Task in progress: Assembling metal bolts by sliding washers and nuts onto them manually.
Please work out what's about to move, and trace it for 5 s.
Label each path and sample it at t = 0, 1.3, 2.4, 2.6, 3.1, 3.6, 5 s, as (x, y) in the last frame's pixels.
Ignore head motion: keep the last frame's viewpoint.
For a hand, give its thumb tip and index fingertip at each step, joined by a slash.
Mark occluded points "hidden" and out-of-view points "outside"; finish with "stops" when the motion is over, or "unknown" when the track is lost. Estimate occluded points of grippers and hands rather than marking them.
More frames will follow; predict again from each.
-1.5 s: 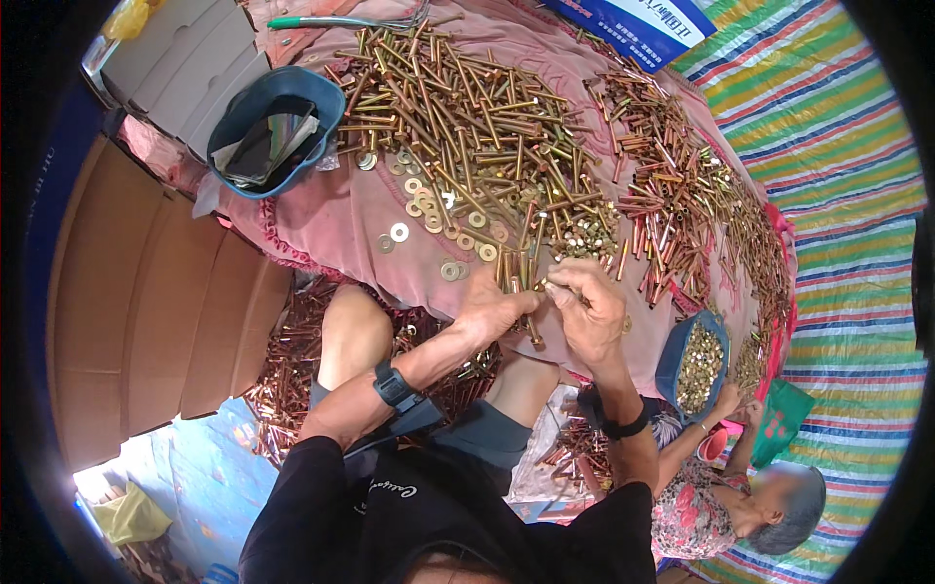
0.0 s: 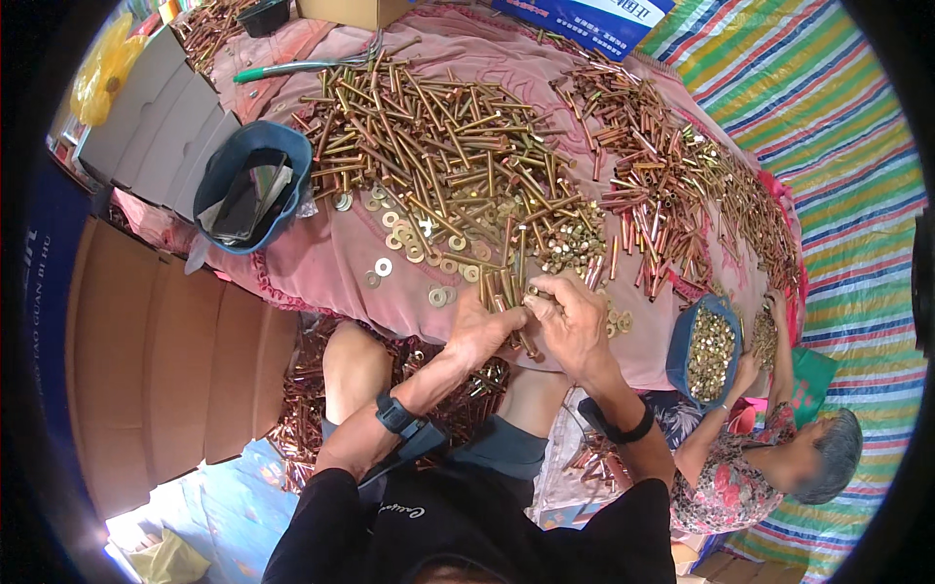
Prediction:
bunch of brass-coloured bolts: (498, 291) (495, 294) (474, 289) (498, 300) (500, 301) (503, 306) (512, 310)
flat brass washer: hidden hidden (561, 299) (563, 300) (537, 310) (542, 307) hidden
left hand: (524, 313)/(523, 293) (527, 311)/(523, 294) (508, 300)/(490, 274) (525, 313)/(514, 293) (528, 321)/(516, 301) (522, 325)/(525, 309) (525, 329)/(529, 310)
right hand: (530, 298)/(539, 282) (522, 302)/(536, 294) (561, 305)/(568, 294) (562, 301)/(568, 297) (548, 306)/(549, 304) (547, 307)/(550, 303) (597, 277)/(598, 274)

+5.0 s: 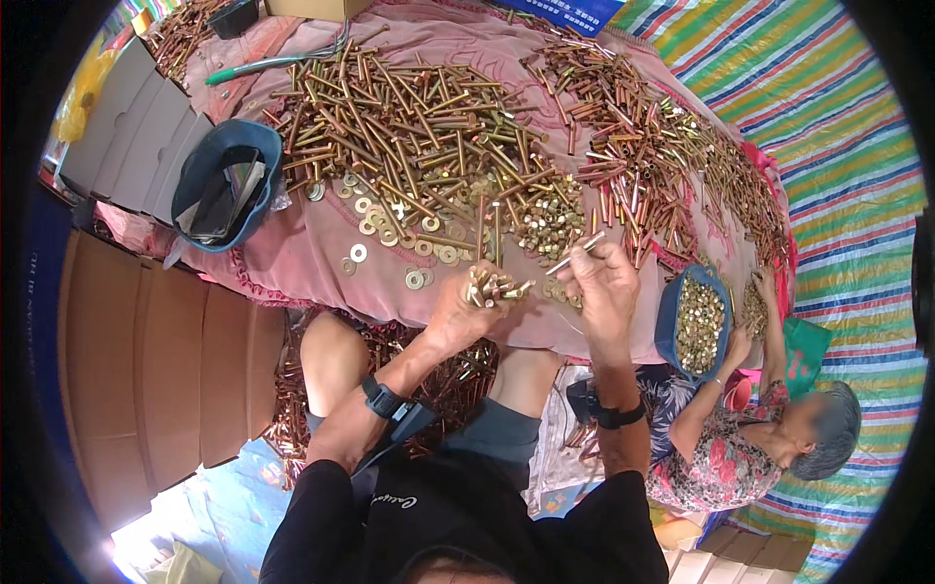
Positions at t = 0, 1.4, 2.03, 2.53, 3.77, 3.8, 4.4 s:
small brass hex nut: hidden (548, 284) (540, 282) (530, 286) (537, 302) stops
brass-coloured sleeved bolt: (517, 291) (516, 285) (518, 287) (516, 294) (530, 302) (530, 302) (545, 307)
right hand: (574, 251)/(576, 247) (552, 288)/(554, 278) (543, 291)/(543, 282) (538, 290)/(538, 273) (533, 311)/(540, 292) (530, 313)/(537, 295) (522, 315)/(543, 298)

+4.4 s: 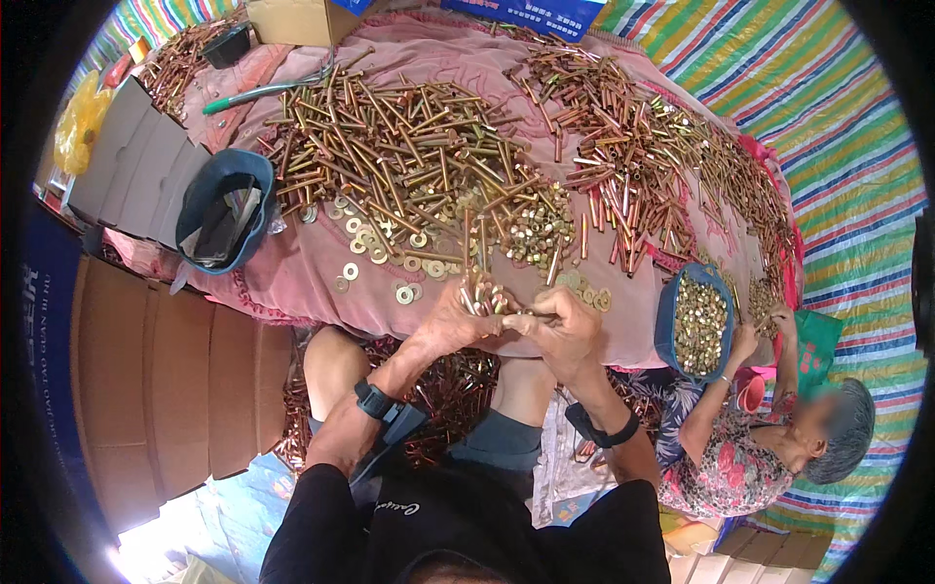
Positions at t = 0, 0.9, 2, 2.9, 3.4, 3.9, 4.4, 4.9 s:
bunch of brass-coloured bolts: (484, 298) (423, 261) (442, 288) (462, 282) (459, 283) (462, 283) (443, 287) (448, 291)
copper-coloured bolt sleeve: (554, 267) (554, 267) (554, 267) (554, 267) (557, 272) (491, 279) hidden hidden
brass-coloured sleeved bolt: (535, 317) (512, 343) hidden hidden hidden hidden hidden hidden
left hand: (511, 320)/(508, 304) (466, 270)/(446, 254) (473, 300)/(467, 286) (480, 305)/(482, 279) (475, 307)/(479, 285) (477, 307)/(482, 283) (475, 303)/(475, 279) (476, 310)/(473, 286)
right hand: (511, 326)/(532, 308) (509, 333)/(513, 336) (492, 266)/(494, 250) (559, 266)/(562, 264) (558, 270)/(557, 273) (507, 274)/(544, 228) (481, 302)/(487, 265) (482, 278)/(484, 259)

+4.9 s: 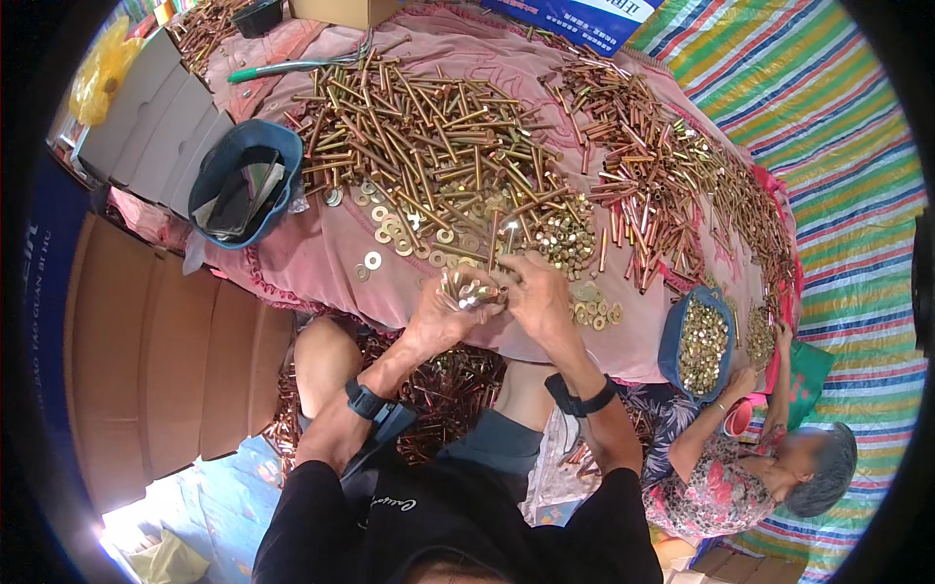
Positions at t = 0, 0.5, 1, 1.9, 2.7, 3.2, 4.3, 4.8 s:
bunch of brass-coloured bolts: (467, 289) (457, 291) (468, 286) (459, 282) (462, 293) (499, 290) stops
brass-coloured sleeved bolt: hidden hidden hidden (591, 283) (553, 309) hidden hidden hidden
left hand: (494, 310)/(494, 286) (492, 305)/(488, 289) (501, 302)/(496, 291) (495, 295)/(484, 282) (500, 304)/(482, 288) (528, 309)/(523, 296) (533, 301)/(522, 284) (530, 309)/(517, 284)
right hand: (500, 278)/(503, 260) (504, 279)/(513, 275) (530, 271)/(532, 262) (596, 291)/(599, 274) (545, 312)/(549, 309) (522, 309)/(530, 303) (539, 296)/(550, 278) (524, 298)/(550, 288)

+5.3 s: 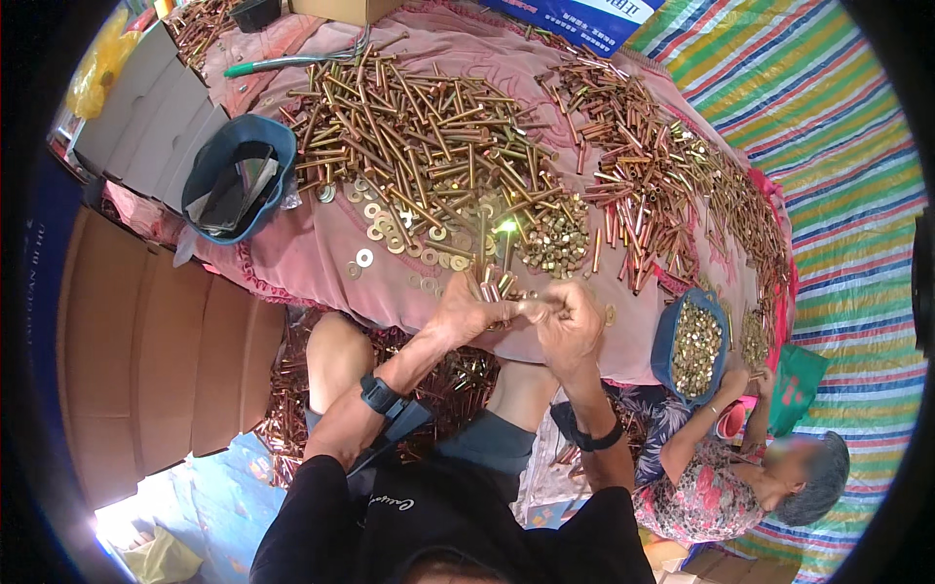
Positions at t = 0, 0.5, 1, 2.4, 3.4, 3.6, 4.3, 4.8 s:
bunch of brass-coloured bolts: (494, 288) (489, 284) (460, 270) (505, 303) (507, 309) (504, 309) (510, 306) (512, 308)
copper-coloured bolt sleeve: (596, 251) (596, 251) (596, 251) (599, 249) (533, 312) hidden hidden hidden
small brass hex nut: hidden hidden hidden hidden hidden hidden (575, 288) (551, 304)
left hand: (522, 308)/(513, 292) (518, 300)/(509, 286) (497, 274)/(488, 260) (529, 318)/(529, 310) (531, 325)/(529, 307) (524, 320)/(523, 306) (530, 320)/(531, 308) (531, 323)/(531, 310)
right hand: (516, 303)/(541, 291) (548, 297)/(555, 291) (563, 311)/(567, 306) (599, 259)/(597, 245) (543, 316)/(542, 294) (585, 287)/(589, 276) (580, 295)/(580, 279) (558, 306)/(569, 277)

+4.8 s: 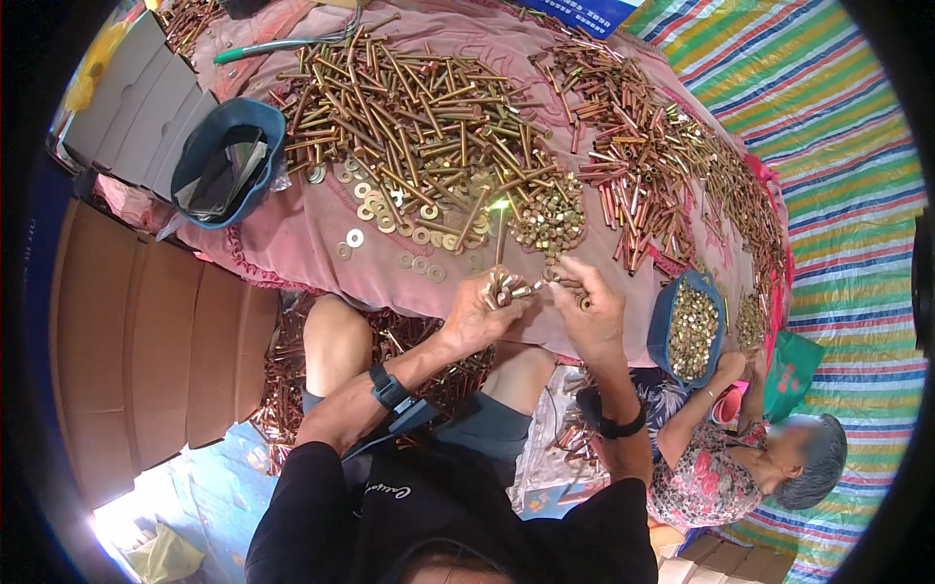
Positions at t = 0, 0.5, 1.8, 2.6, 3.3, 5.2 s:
small brass hex nut: (545, 285) (546, 283) (534, 295) (534, 304) hidden hidden
right hand: (553, 287)/(563, 258) (552, 293)/(553, 263) (530, 308)/(546, 286) (538, 300)/(544, 291) (567, 278)/(567, 268) (620, 265)/(618, 248)

